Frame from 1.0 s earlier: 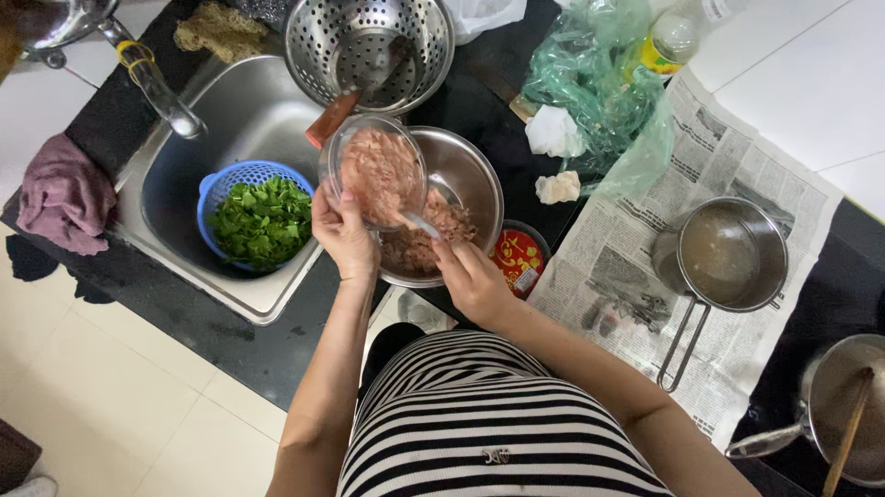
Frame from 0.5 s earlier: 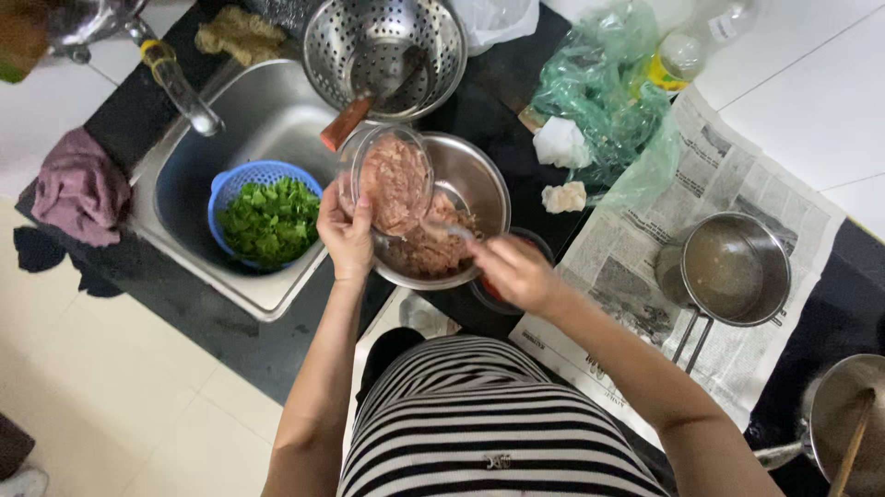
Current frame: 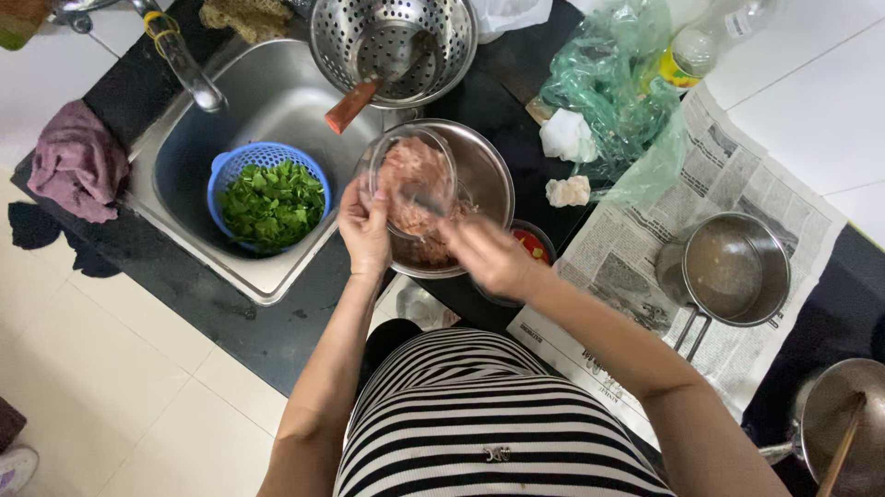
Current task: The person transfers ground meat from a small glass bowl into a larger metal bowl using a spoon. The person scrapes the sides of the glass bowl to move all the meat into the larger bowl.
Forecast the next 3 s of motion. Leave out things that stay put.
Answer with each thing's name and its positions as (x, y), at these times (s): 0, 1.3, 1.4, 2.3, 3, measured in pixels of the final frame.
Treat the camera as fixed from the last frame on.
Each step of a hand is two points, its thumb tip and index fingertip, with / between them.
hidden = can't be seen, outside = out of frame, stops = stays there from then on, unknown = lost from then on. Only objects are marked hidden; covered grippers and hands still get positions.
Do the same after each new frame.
small glass bowl of ground meat: (411, 179) (393, 169) (390, 165) (300, 273) (342, 197)
metal spoon: (431, 207) (470, 238) (474, 231) (456, 209) (476, 214)
left hand: (382, 191)/(371, 174) (340, 177)/(357, 165) (332, 180)/(359, 165) (252, 297)/(271, 275) (290, 225)/(304, 204)
right hand: (445, 240)/(439, 222) (495, 267)/(487, 248) (495, 257)/(490, 240) (471, 227)/(469, 224) (507, 205)/(492, 206)

